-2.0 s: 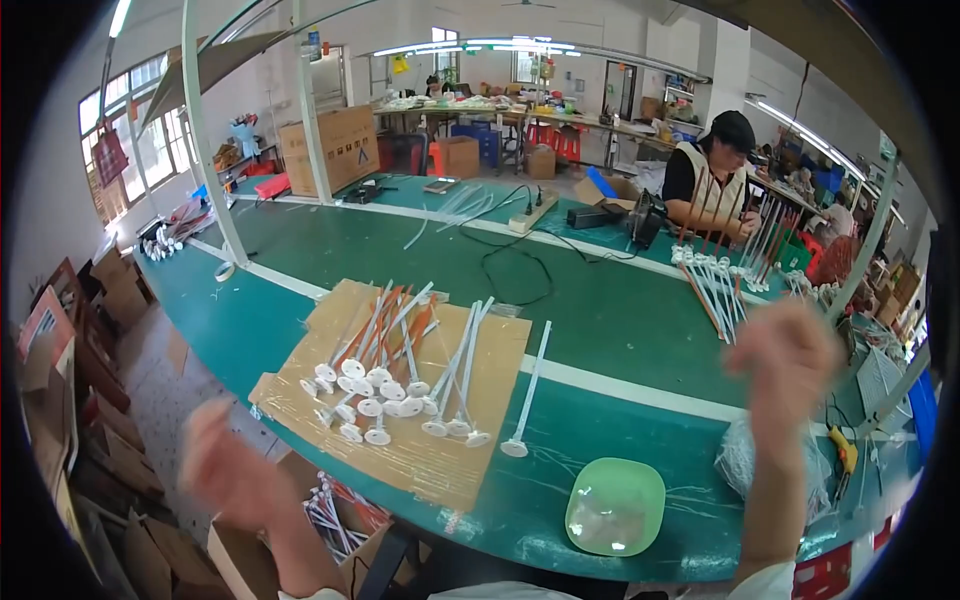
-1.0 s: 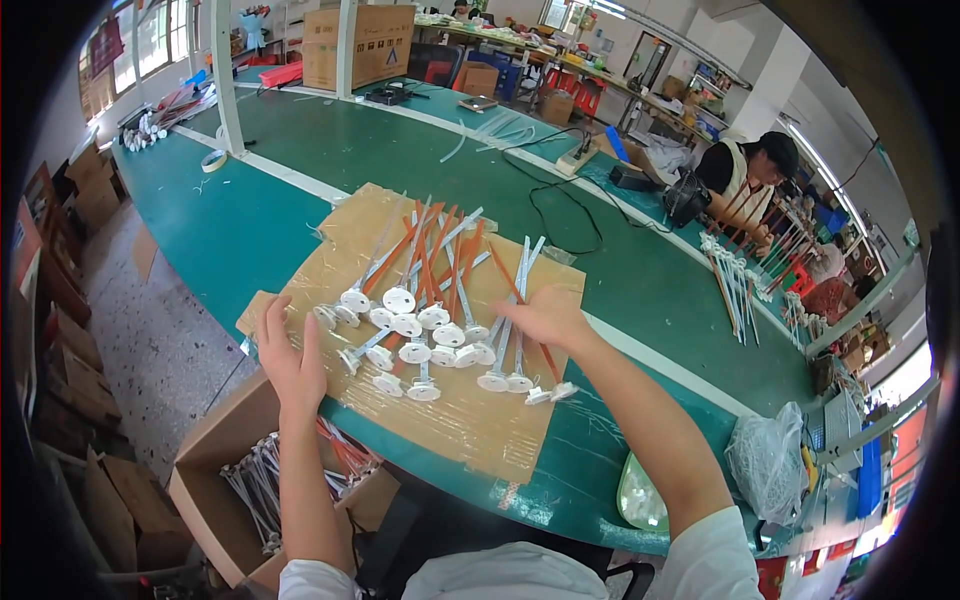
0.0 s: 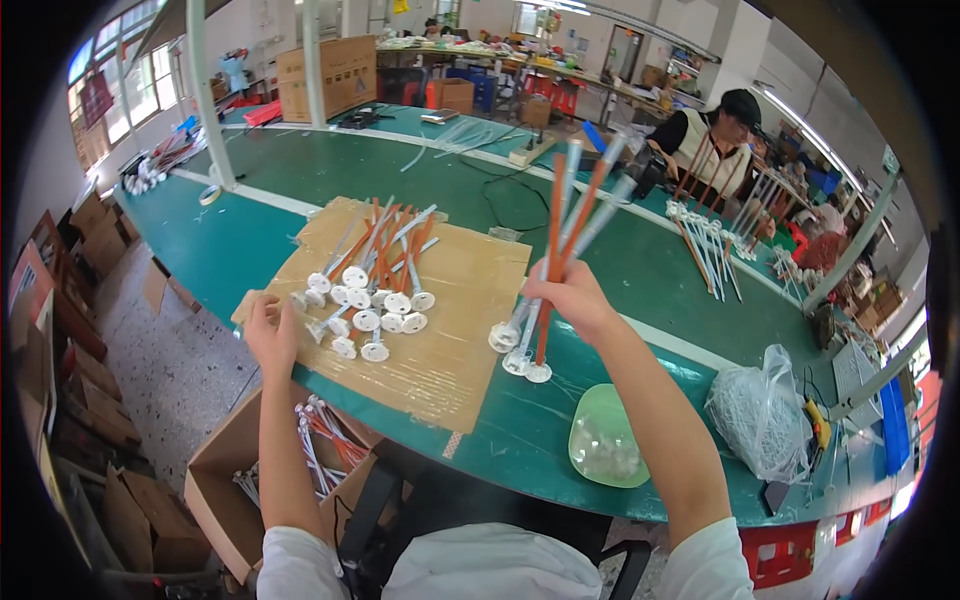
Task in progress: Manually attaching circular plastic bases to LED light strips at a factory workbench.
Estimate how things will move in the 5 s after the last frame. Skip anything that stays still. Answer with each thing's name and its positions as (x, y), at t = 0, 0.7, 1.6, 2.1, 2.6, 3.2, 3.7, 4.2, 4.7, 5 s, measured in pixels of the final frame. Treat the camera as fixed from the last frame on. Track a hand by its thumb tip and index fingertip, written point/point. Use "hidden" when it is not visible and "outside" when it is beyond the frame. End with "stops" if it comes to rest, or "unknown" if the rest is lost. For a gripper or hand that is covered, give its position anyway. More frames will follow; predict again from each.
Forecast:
small bunch of LED strips with white bases: (550, 273) (456, 250) (520, 217) (586, 243) (524, 273) (435, 285) (457, 278) stops
left hand: (292, 304)/(281, 301) (292, 303)/(288, 306) (451, 360)/(469, 318) (483, 380)/(504, 335) (487, 419)/(471, 348) (448, 384)/(420, 331) (446, 379)/(434, 336) (466, 365)/(446, 323) (449, 366)/(433, 331) (502, 365)/(514, 343)
right hand: (529, 293)/(532, 284) (438, 251)/(450, 252) (448, 196)/(433, 259) (510, 220)/(471, 299) (507, 203)/(488, 237) (427, 272)/(438, 276) (679, 278)/(702, 262) (695, 265)/(726, 259) (702, 268)/(709, 275) (696, 273)/(705, 272)

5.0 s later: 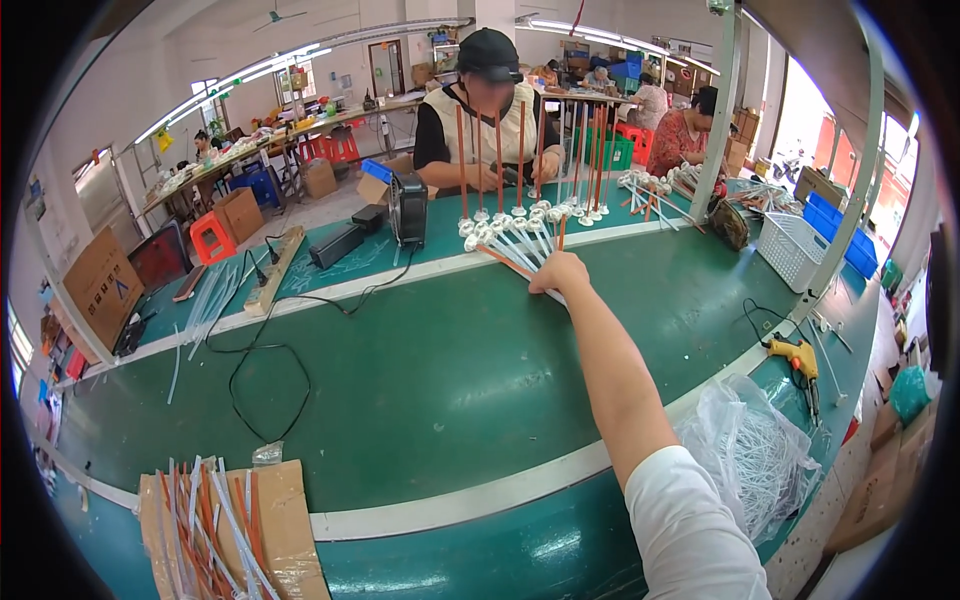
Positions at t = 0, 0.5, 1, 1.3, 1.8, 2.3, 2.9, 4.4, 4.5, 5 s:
large bunch of LED strips with white bases: (528, 255) (530, 255) (549, 261) (530, 248) (444, 365) (470, 374) (444, 407) (417, 484) (419, 483) (435, 505)
left hand: outside outside outside outside outside outside outside (424, 552)/(391, 509) (424, 550)/(391, 509) (460, 574)/(443, 558)
right hand: (540, 291)/(552, 278) (550, 289)/(556, 279) (582, 265)/(582, 255) (557, 209)/(567, 211) (464, 245)/(458, 237) (465, 328)/(471, 322) (448, 368)/(437, 376) (480, 562)/(449, 524) (489, 559)/(461, 524) (531, 562)/(520, 544)

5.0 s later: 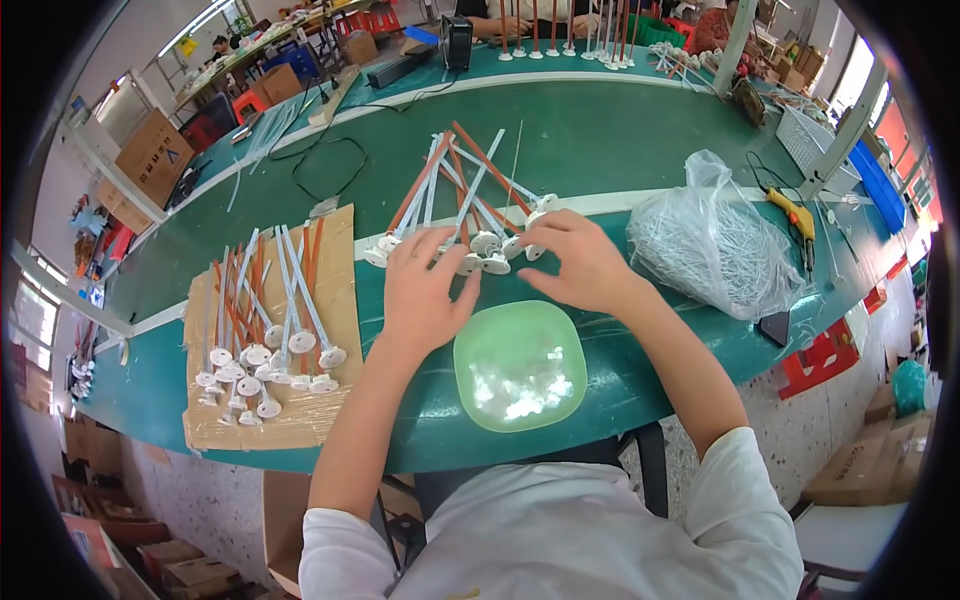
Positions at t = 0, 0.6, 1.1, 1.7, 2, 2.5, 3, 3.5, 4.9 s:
LED strip with round white base: hidden (478, 147) (445, 191) (470, 215) (470, 210) (413, 245) (416, 238) (412, 259) (420, 306)
left hand: (473, 271)/(462, 246) (480, 302)/(482, 264) (493, 337)/(497, 292) (487, 310)/(495, 285) (480, 302)/(493, 281) (474, 295)/(482, 264) (490, 306)/(495, 278) (492, 315)/(490, 259) (497, 325)/(493, 273)
right hand: (534, 267)/(525, 240) (526, 300)/(527, 283) (526, 316)/(522, 299) (525, 303)/(520, 292) (515, 305)/(514, 294) (516, 319)/(504, 306) (549, 344)/(537, 335) (524, 326)/(516, 314) (516, 326)/(517, 319)

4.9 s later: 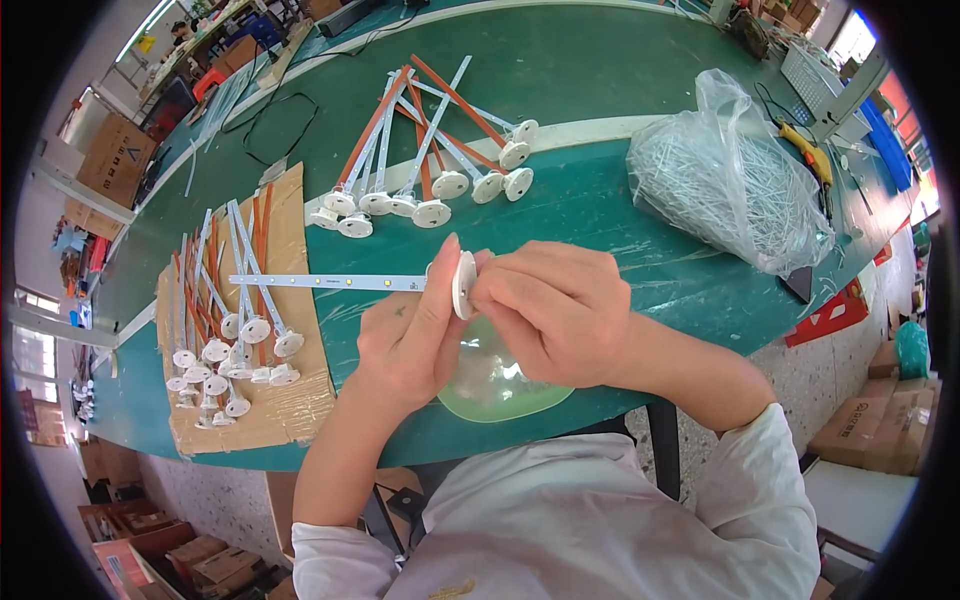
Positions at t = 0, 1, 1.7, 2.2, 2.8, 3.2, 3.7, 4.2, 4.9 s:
LED strip with round white base: (357, 282) (201, 292) hidden hidden hidden hidden hidden hidden hidden
LED strip with round white base: (363, 142) (363, 142) (369, 134) (350, 137) (354, 144) (356, 113) (470, 147) (444, 167) (410, 181)
left hand: (466, 292)/(448, 227) (214, 349)/(219, 321) (327, 219)/(329, 203) (333, 212)/(337, 184) (330, 228)/(320, 203) (378, 223)/(375, 189) (473, 292)/(451, 218) (429, 305)/(468, 248) (437, 297)/(468, 246)
right hand: (488, 294)/(486, 287) (512, 239)/(500, 234) (501, 248)/(490, 242) (489, 266)/(482, 261) (495, 263)/(486, 258) (484, 264)/(480, 237) (494, 263)/(482, 235) (492, 286)/(479, 280) (480, 281)/(468, 268)

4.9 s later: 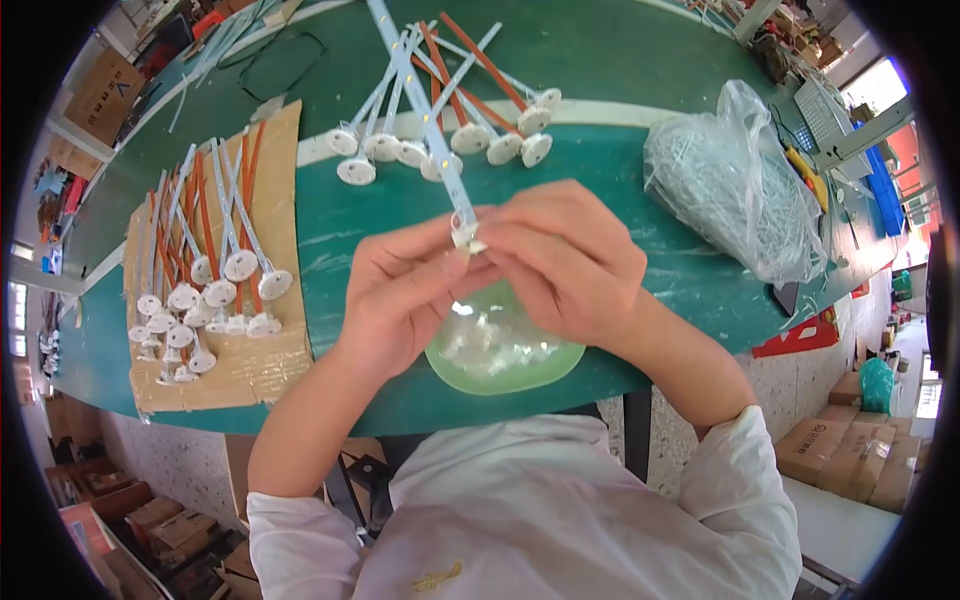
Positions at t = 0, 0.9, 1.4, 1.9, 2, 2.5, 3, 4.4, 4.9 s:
LED strip with round white base: (427, 127) (371, 150) (381, 146) (404, 145) (394, 136) (415, 157) (411, 165) (373, 143) (338, 172)
left hand: (449, 253)/(486, 203) (445, 213)/(455, 171) (445, 221)/(453, 181) (446, 243)/(441, 188) (446, 247)/(432, 185) (469, 275)/(460, 202) (458, 272)/(450, 229) (409, 255)/(385, 226) (439, 280)/(439, 192)
right hand: (496, 241)/(492, 224) (482, 304)/(460, 294) (485, 289)/(472, 278) (484, 261)/(480, 253) (484, 255)/(480, 248) (501, 233)/(493, 226) (496, 270)/(485, 265) (475, 269)/(475, 254) (496, 268)/(506, 254)

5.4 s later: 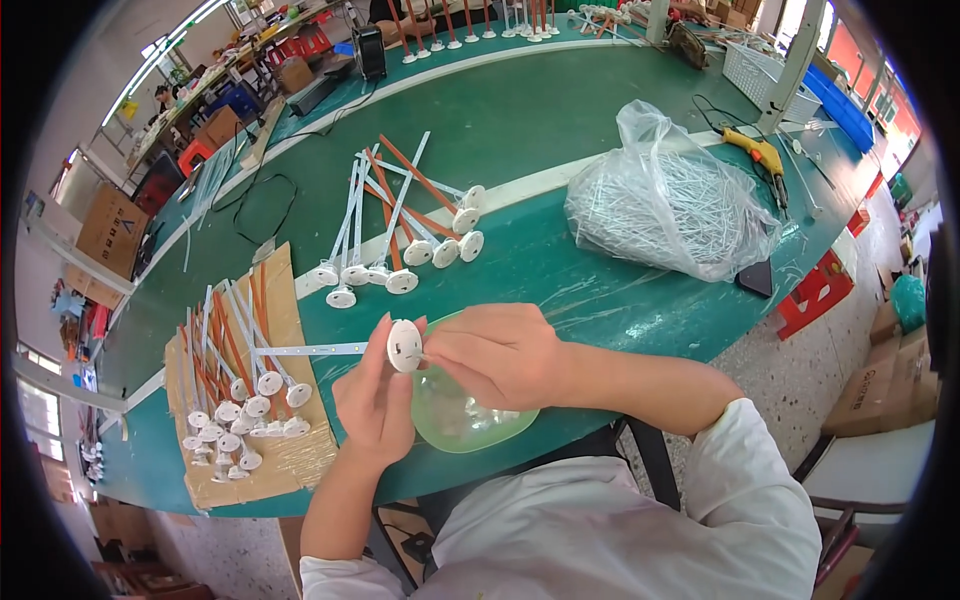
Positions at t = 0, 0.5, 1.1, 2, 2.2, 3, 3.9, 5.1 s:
LED strip with round white base: (327, 349) (329, 332) (296, 278) (198, 344) (192, 346) hidden hidden hidden
LED strip with round white base: (422, 177) (422, 177) (422, 177) (422, 177) (435, 186) (360, 217) (371, 236) (373, 254)
left hand: (408, 367)/(395, 311) (411, 366)/(405, 317) (362, 350)/(357, 309) (213, 390)/(217, 374) (227, 393)/(228, 386) (415, 349)/(442, 312) (417, 336)/(439, 288) (398, 300)/(425, 284)
right hand: (438, 362)/(434, 349) (451, 364)/(432, 353) (442, 341)/(430, 333) (494, 230)/(463, 212) (491, 234)/(469, 220) (451, 356)/(446, 337) (445, 328)/(430, 317) (466, 389)/(455, 383)

